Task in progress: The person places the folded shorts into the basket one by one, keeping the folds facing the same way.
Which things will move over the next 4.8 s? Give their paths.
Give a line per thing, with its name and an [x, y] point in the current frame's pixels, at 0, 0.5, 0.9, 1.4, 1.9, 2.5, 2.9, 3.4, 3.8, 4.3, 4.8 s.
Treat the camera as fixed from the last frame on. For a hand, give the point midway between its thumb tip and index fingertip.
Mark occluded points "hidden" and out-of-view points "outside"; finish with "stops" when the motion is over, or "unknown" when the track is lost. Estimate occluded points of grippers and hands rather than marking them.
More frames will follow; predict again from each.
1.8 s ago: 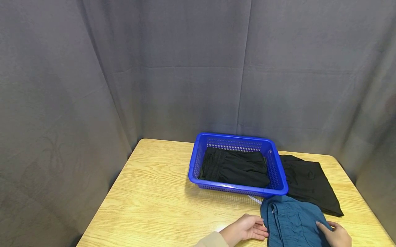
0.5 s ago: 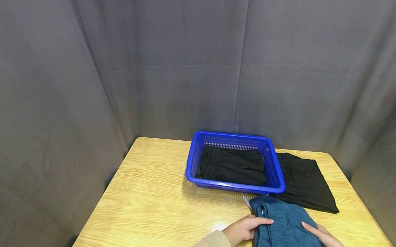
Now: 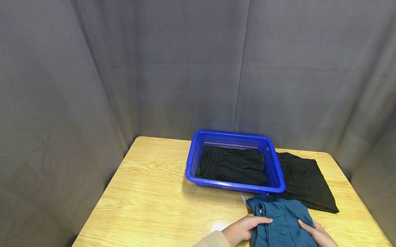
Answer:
teal folded shorts: [283, 224] [281, 221] [276, 219] [272, 217] [271, 217] [262, 211] [257, 209] [254, 205] [252, 199] [250, 189] [249, 176]
left hand: [269, 215] [264, 209] [257, 206] [251, 208] [251, 209] [242, 193] [237, 191] [231, 188] [229, 181] [230, 171] [227, 160]

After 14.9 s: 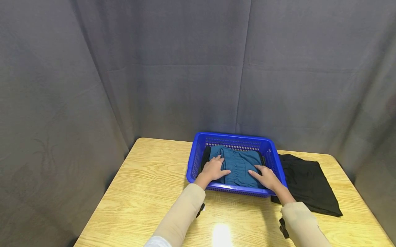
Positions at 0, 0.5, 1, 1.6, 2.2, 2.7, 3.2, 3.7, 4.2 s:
left hand: [226, 162] [225, 163] [227, 162] [230, 166] [232, 175] [233, 178] stops
right hand: [250, 166] [250, 167] [251, 169] [251, 172] [250, 178] [251, 184] [254, 185] [258, 184] [267, 184]

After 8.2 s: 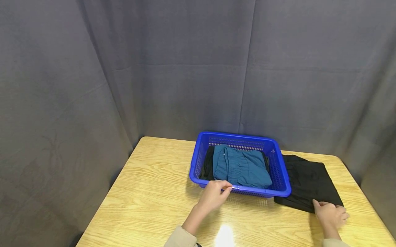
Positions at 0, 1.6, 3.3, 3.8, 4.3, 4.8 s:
black folded shorts: [311, 185] [310, 187] hidden hidden hidden [326, 190]
right hand: [313, 201] [334, 206] unknown

